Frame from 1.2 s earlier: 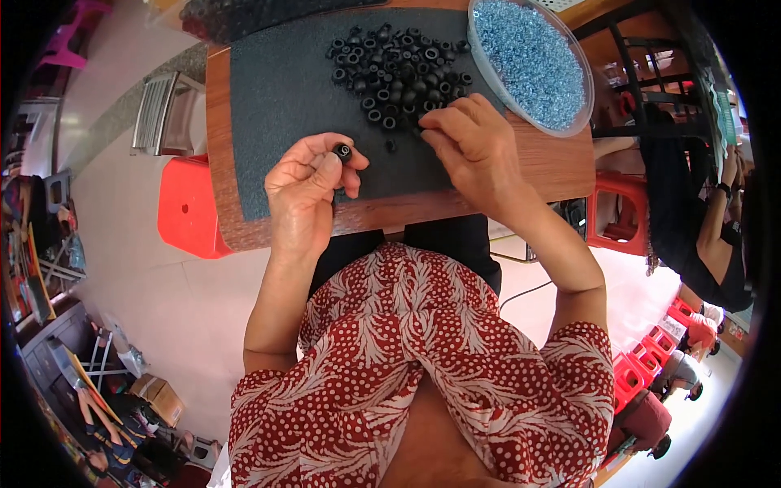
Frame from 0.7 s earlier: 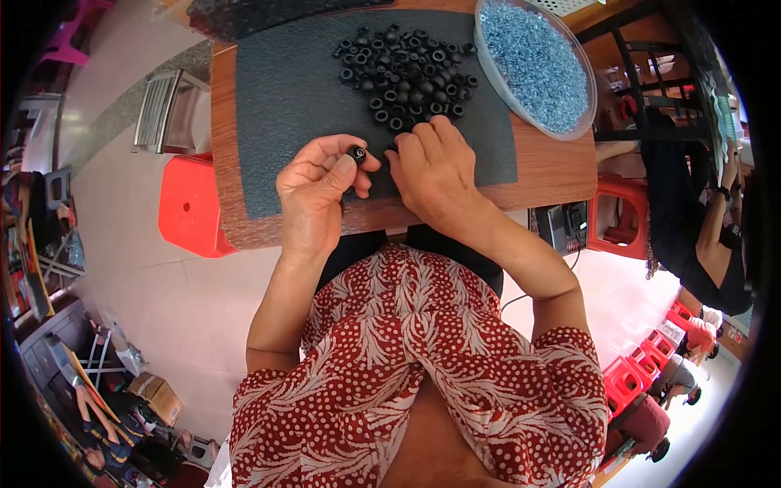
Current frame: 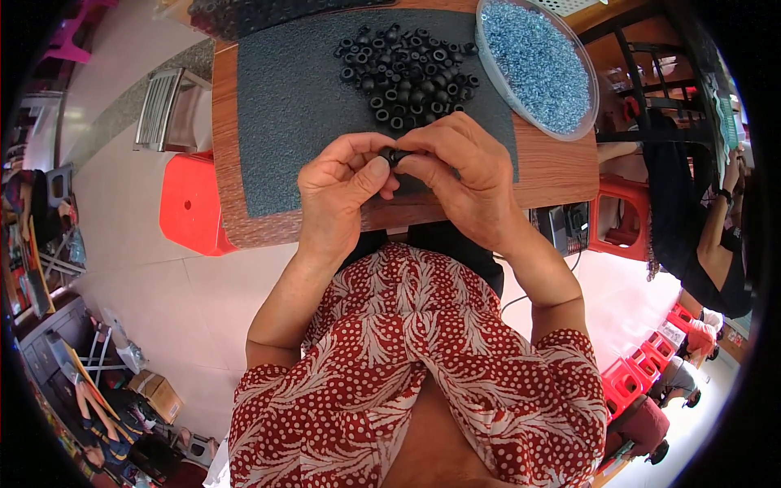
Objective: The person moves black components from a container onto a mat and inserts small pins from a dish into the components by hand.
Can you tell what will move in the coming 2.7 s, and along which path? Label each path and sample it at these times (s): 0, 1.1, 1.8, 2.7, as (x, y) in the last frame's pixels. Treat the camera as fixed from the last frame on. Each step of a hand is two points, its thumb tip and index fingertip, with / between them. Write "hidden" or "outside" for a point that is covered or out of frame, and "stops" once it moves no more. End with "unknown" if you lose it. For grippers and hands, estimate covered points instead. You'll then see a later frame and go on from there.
left hand: (385, 159)/(389, 141) (385, 151)/(404, 139) (403, 164)/(402, 143) (397, 169)/(401, 148)
right hand: (412, 165)/(413, 144) (422, 153)/(419, 142) (423, 168)/(424, 156) (417, 166)/(416, 150)

